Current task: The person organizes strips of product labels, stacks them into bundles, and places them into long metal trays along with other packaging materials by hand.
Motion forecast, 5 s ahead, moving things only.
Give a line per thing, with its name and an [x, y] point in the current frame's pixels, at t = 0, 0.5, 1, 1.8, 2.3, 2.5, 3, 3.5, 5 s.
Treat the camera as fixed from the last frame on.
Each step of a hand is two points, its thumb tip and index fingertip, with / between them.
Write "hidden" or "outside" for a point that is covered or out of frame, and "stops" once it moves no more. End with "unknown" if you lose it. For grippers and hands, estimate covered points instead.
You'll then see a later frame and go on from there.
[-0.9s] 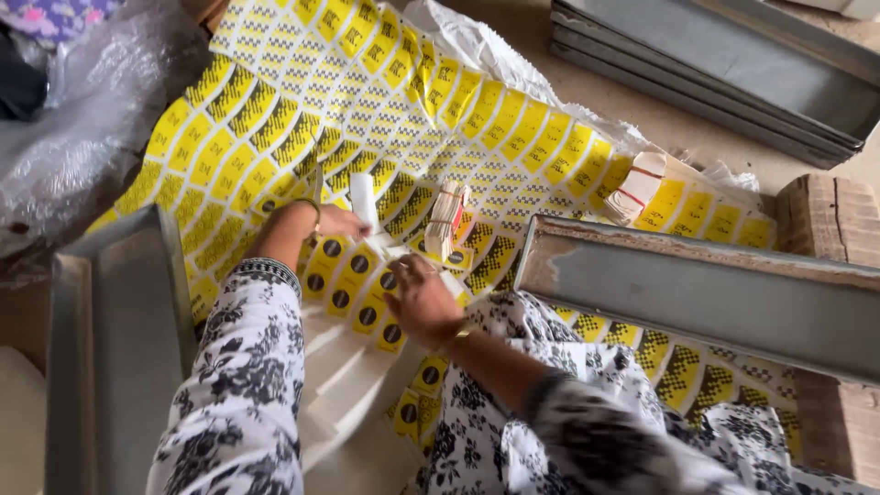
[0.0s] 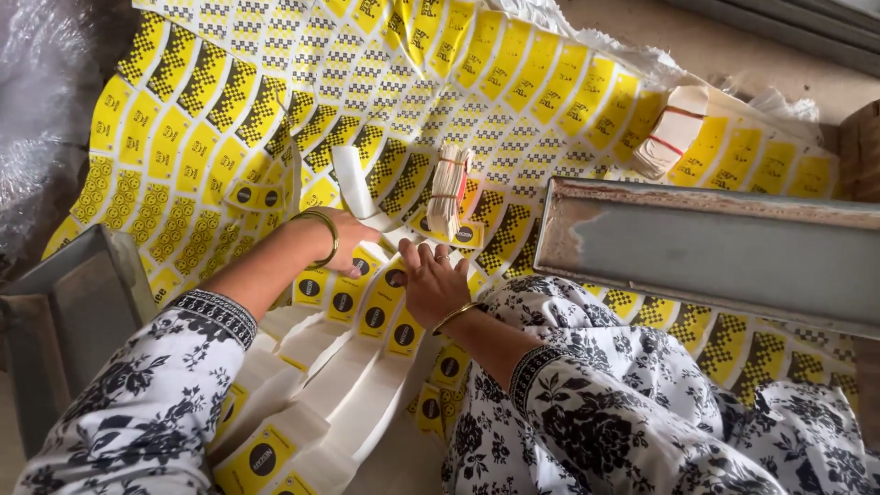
long grey metal tray: [83, 392] [83, 392] [83, 392] [83, 392] [83, 392] [83, 392] [83, 392] [83, 392] [209, 390]
bunch of yellow label strips with black circles: [364, 302] [370, 305] [368, 297] [359, 306] [355, 308] [359, 298] [353, 286] [346, 280] [383, 240]
left hand: [354, 279]/[373, 241] [333, 277]/[383, 238] [351, 240]/[384, 220] [362, 239]/[389, 237] [376, 258]/[395, 238] [381, 255]/[398, 234] [125, 354]/[104, 332] [226, 374]/[169, 353] outside/[122, 483]
right hand: [399, 276]/[405, 247] [378, 274]/[418, 265] [384, 278]/[410, 268] [369, 283]/[399, 266] [355, 298]/[383, 279] [346, 325]/[370, 294] [366, 277]/[399, 254] [354, 307]/[399, 288] [405, 243]/[429, 223]

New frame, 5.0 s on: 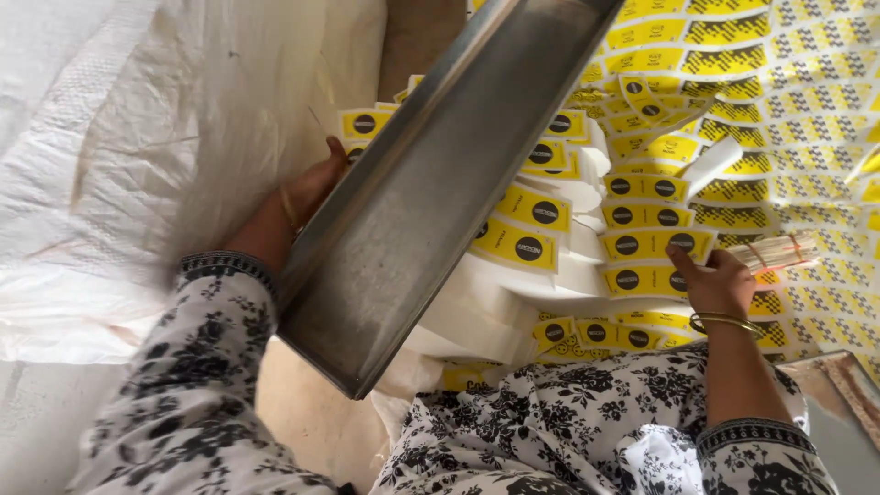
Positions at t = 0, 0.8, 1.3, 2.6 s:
long grey metal tray: [447, 172] [420, 178] [438, 177] [415, 179]
bunch of yellow label strips with black circles: [649, 231] [623, 227] [629, 225] [624, 233]
left hand: [326, 128]/[363, 156] [356, 185]/[382, 198] [355, 184]/[376, 207] [328, 237]/[345, 248]
right hand: [667, 252]/[691, 262] [638, 240]/[666, 257] [643, 240]/[673, 251] [679, 236]/[684, 254]

